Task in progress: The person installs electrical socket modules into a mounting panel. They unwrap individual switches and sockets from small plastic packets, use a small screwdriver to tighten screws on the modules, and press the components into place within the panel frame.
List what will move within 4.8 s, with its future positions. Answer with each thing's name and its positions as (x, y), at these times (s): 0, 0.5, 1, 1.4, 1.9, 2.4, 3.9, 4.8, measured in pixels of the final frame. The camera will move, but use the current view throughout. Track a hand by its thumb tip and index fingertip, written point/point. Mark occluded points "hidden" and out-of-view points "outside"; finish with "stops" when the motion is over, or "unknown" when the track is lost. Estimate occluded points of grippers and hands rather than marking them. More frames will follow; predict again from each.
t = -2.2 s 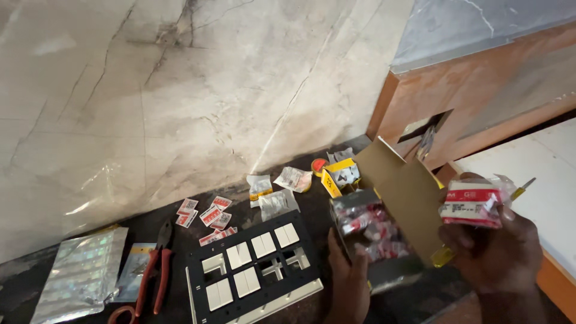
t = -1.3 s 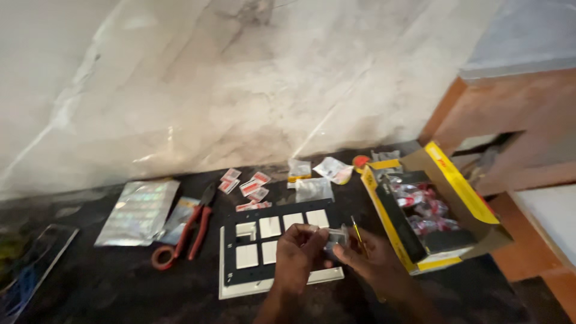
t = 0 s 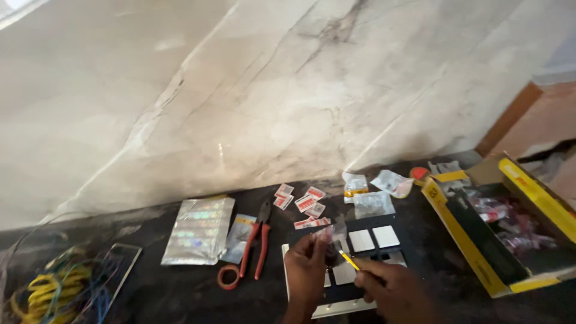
small yellow screwdriver: (355, 265) (343, 259) (402, 233) (366, 244) (387, 245) (376, 254) hidden hidden
white socket module: (332, 252) (331, 253) (338, 236) (351, 242) (367, 251) (342, 245) (323, 244) (361, 261)
clear and red plastic wrapper: (331, 240) (331, 245) (331, 232) (337, 236) (358, 252) (335, 241) hidden hidden
left hand: (325, 235)/(330, 245) (327, 239)/(327, 235) (323, 226)/(328, 229) (328, 232)/(331, 239) (345, 239)/(347, 243) (325, 230)/(323, 230) (318, 236)/(333, 235) (289, 244)/(285, 240)
right hand: (362, 274)/(355, 259) (347, 266)/(342, 261) (377, 245)/(380, 250) (345, 252)/(343, 252) (374, 259)/(360, 255) (355, 245)/(348, 245) (410, 274)/(412, 269) (357, 272)/(370, 257)

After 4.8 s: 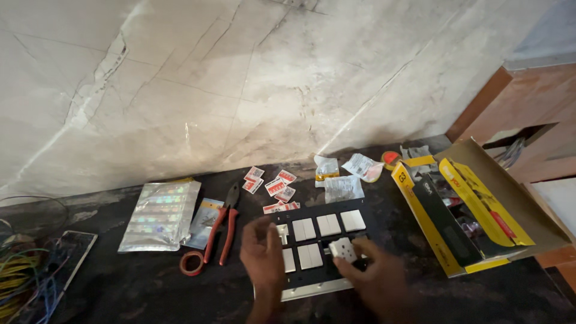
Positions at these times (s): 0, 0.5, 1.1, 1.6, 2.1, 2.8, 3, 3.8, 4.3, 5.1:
small yellow screwdriver: hidden (345, 256) (373, 252) (377, 248) (361, 244) (460, 208) (493, 201) (414, 215) (368, 223) (366, 237)
black switch mounting panel: (311, 245) (313, 248) (324, 249) (329, 241) (325, 239) (316, 238) (316, 234) (315, 240) stops
white socket module: hidden hidden hidden hidden hidden hidden hidden (399, 221) (325, 240) (329, 230)
clear and red plastic wrapper: hidden hidden hidden hidden hidden hidden hidden (398, 218) (325, 239) (328, 228)
left hand: (272, 228)/(268, 224) (278, 236)/(266, 240) (273, 233)/(273, 239) (279, 227)/(277, 230) (274, 224)/(273, 234) (277, 229)/(261, 227) (278, 228)/(247, 213) (320, 231)/(308, 221) (319, 224)/(326, 231) (315, 218)/(325, 220)
right hand: (338, 261)/(353, 247) (326, 264)/(346, 248) (343, 258)/(359, 272) (343, 259)/(350, 256) (339, 261)/(355, 254) (453, 214)/(460, 190) (492, 214)/(491, 184) (408, 203)/(405, 198) (379, 249)/(362, 224) (348, 255)/(350, 255)

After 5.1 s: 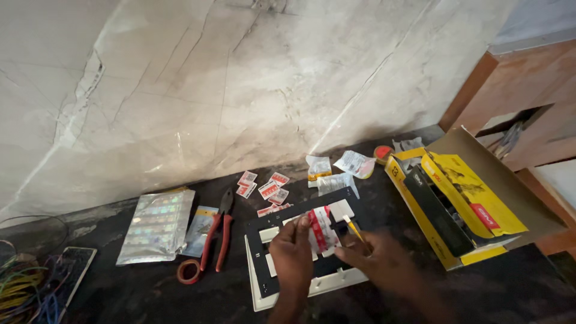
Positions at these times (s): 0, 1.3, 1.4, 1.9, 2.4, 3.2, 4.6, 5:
small yellow screwdriver: (358, 235) (352, 254) (355, 255) (358, 251) (378, 250) (398, 235) (384, 245) (363, 232)
white socket module: (320, 230) (336, 259) (337, 256) (338, 250) (345, 233) (342, 234) (341, 231) (346, 235)
clear and red plastic wrapper: (320, 229) (335, 251) (336, 250) (339, 243) (347, 231) (353, 238) hidden hidden
left hand: (305, 220)/(316, 221) (327, 222)/(333, 236) (328, 225)/(332, 239) (332, 232)/(327, 227) (346, 242)/(345, 230) (335, 219)/(338, 220) (339, 225)/(340, 224) (342, 232)/(342, 228)
right hand: (340, 254)/(344, 254) (332, 272)/(338, 268) (334, 271)/(341, 267) (340, 256)/(338, 258) (351, 245)/(349, 237) (365, 237)/(366, 248) (355, 265)/(369, 234) (338, 246)/(349, 225)

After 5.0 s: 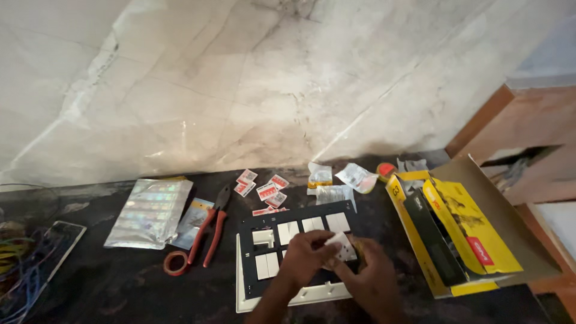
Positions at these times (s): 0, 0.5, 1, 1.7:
small yellow screwdriver: (357, 248) (358, 251) (365, 246) (367, 241)
left hand: (336, 245)/(337, 241) (319, 224)/(309, 210) (316, 219)/(302, 203) (313, 221)/(301, 205)
right hand: (331, 259)/(344, 238) (338, 258)/(354, 248) (342, 257)/(360, 238) (345, 257)/(373, 260)

